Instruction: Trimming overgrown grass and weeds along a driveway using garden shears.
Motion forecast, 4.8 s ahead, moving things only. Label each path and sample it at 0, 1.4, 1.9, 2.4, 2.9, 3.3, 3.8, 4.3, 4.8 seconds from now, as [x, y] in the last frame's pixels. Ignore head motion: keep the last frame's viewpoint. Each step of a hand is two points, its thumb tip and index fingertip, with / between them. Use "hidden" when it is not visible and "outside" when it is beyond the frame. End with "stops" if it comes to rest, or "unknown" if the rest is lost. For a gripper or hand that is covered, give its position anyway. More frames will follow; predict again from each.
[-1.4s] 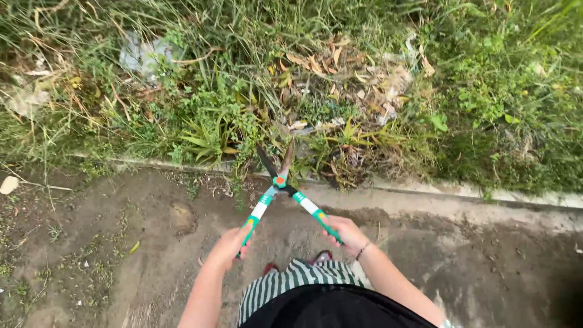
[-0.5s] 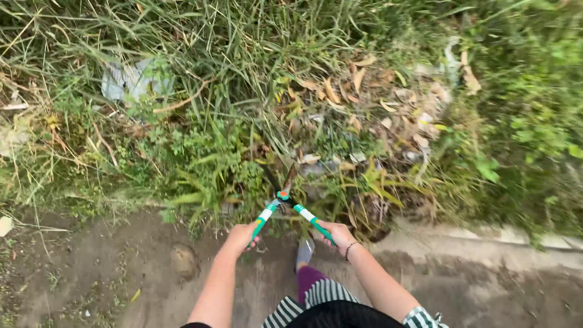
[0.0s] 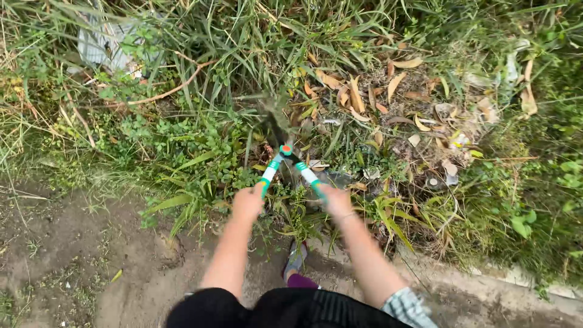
green and white garden shears: [286, 150] [282, 153] [258, 252] outside outside outside outside outside outside
left hand: [264, 188]/[261, 198] [255, 196]/[252, 198] [226, 315]/[235, 313] outside outside outside outside outside outside
right hand: [317, 185]/[315, 185] [319, 197]/[316, 196] [316, 300]/[311, 300] outside outside outside outside outside outside

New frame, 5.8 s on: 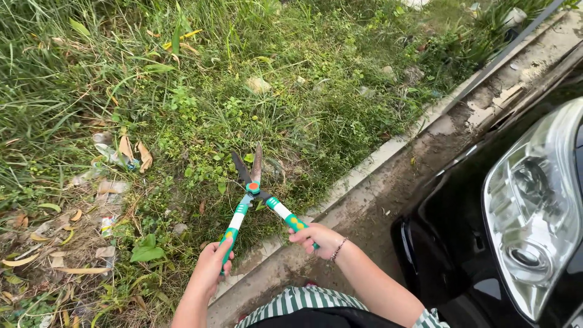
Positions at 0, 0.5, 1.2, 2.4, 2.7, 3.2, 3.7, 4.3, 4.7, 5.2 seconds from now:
green and white garden shears: [253, 189] [245, 180] [247, 187] [253, 196] [251, 198] [250, 201] [240, 197] [195, 224] [165, 242] [163, 248]
left hand: [230, 239]/[228, 250] [221, 234]/[220, 242] [226, 241]/[224, 255] [235, 254]/[230, 262] [233, 258]/[230, 265] [233, 260]/[231, 264] [226, 259]/[223, 265] [191, 291]/[189, 302] [161, 312]/[161, 324] [159, 316]/outside
right hand: [293, 239]/[292, 232] [285, 233]/[285, 225] [285, 241]/[286, 233] [291, 252]/[291, 244] [289, 254]/[291, 246] [288, 254]/[289, 247] [283, 248]/[284, 241] [247, 265]/[248, 261] [212, 285]/[215, 279] [210, 287]/[213, 286]

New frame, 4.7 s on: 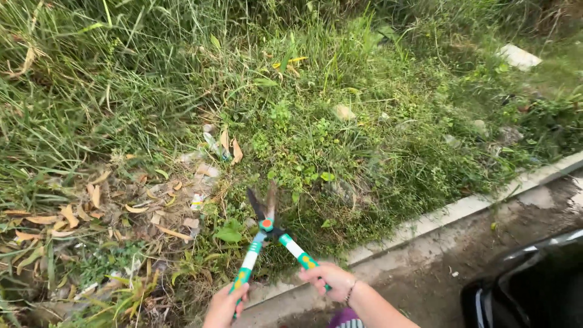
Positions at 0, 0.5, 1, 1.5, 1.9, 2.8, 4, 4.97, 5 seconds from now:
green and white garden shears: [266, 225] [263, 230] [283, 224] [328, 215] [394, 199] [443, 131] [424, 65] [366, 52] [365, 54]
left hand: [247, 286]/[244, 297] [244, 289]/[240, 301] [258, 280]/[255, 289] [297, 260]/[291, 268] [367, 230]/[362, 236] [431, 155]/[427, 160] [429, 85]/[429, 89] [363, 64]/[365, 68] [361, 65]/[364, 70]
right hand: [304, 276]/[305, 272] [301, 277]/[302, 278] [314, 276]/[319, 278] [352, 268]/[357, 271] [419, 246]/[420, 250] [474, 158]/[474, 161] [456, 79]/[456, 84] [392, 49]/[395, 53] [390, 51]/[392, 55]

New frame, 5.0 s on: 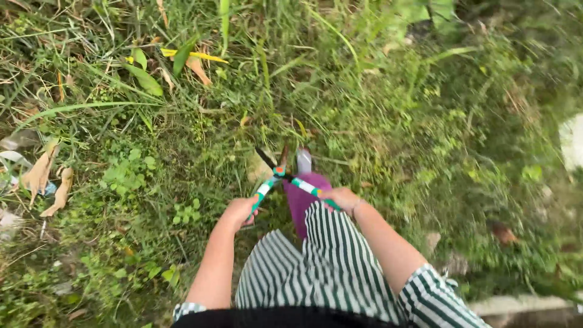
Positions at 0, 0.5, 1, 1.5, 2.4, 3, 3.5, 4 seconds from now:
green and white garden shears: [280, 171] [269, 128] [309, 114] [341, 85] [336, 45] [341, 41] [364, 67] [365, 43]
left hand: [257, 197]/[255, 210] [260, 151]/[261, 167] [281, 120]/[278, 128] [333, 105]/[328, 112] [318, 66]/[314, 75] [321, 56]/[317, 65] [349, 82]/[346, 87] [349, 55]/[347, 59]
right hand: [319, 195]/[321, 201] [294, 151]/[298, 158] [349, 143]/[347, 149] [343, 123]/[341, 130] [346, 79]/[345, 86] [350, 78]/[351, 77] [360, 100]/[359, 105] [375, 71]/[374, 79]

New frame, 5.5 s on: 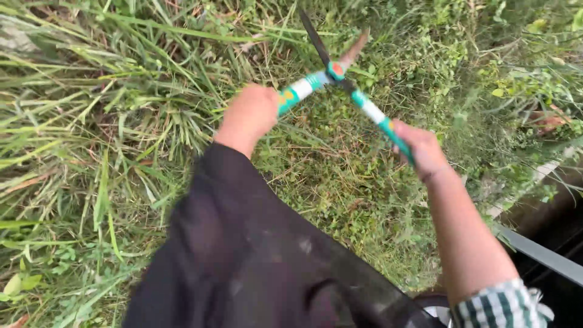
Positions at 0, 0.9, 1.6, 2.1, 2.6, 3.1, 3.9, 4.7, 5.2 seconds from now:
green and white garden shears: [337, 70] [82, 70] [21, 102] [47, 104] [105, 152] [89, 192] [12, 148] outside [108, 224]
left hand: [271, 100]/[267, 101] [122, 120]/[133, 126] [42, 172]/[69, 173] [15, 169]/[41, 173] [98, 251]/[118, 240] [76, 285]/[102, 276] [55, 234]/[78, 232] [14, 233]/[46, 230] [90, 320]/[116, 313]
right hand: [394, 126]/[387, 124] [137, 93]/[142, 81] [108, 117]/[116, 104] [131, 82]/[147, 82] [224, 130]/[231, 122] [203, 201]/[205, 184] [130, 156]/[138, 141] [64, 161]/[72, 147] [221, 191]/[220, 176]

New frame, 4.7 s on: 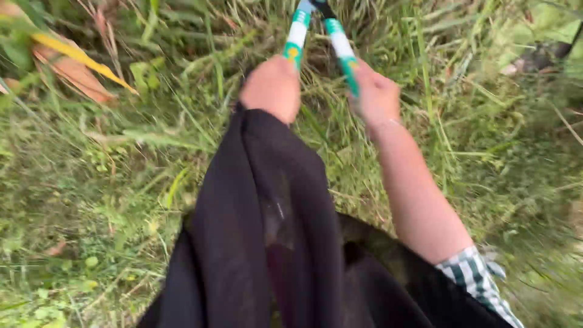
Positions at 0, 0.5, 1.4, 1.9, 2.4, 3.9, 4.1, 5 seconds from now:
green and white garden shears: [316, 4] [326, 123] [282, 19] outside outside [213, 57] [200, 131] [179, 169]
left hand: [289, 67]/[286, 82] [250, 162]/[252, 173] [259, 97]/[261, 109] [237, 30]/[243, 46] outside/[276, 15] [208, 144]/[216, 147] [123, 203]/[140, 208] [91, 245]/[106, 259]
right hand: [358, 69]/[353, 61] [408, 181]/[400, 170] [329, 95]/[326, 97] [337, 39]/[340, 29] outside [279, 124]/[288, 110] [310, 167]/[308, 149] [295, 209]/[292, 187]

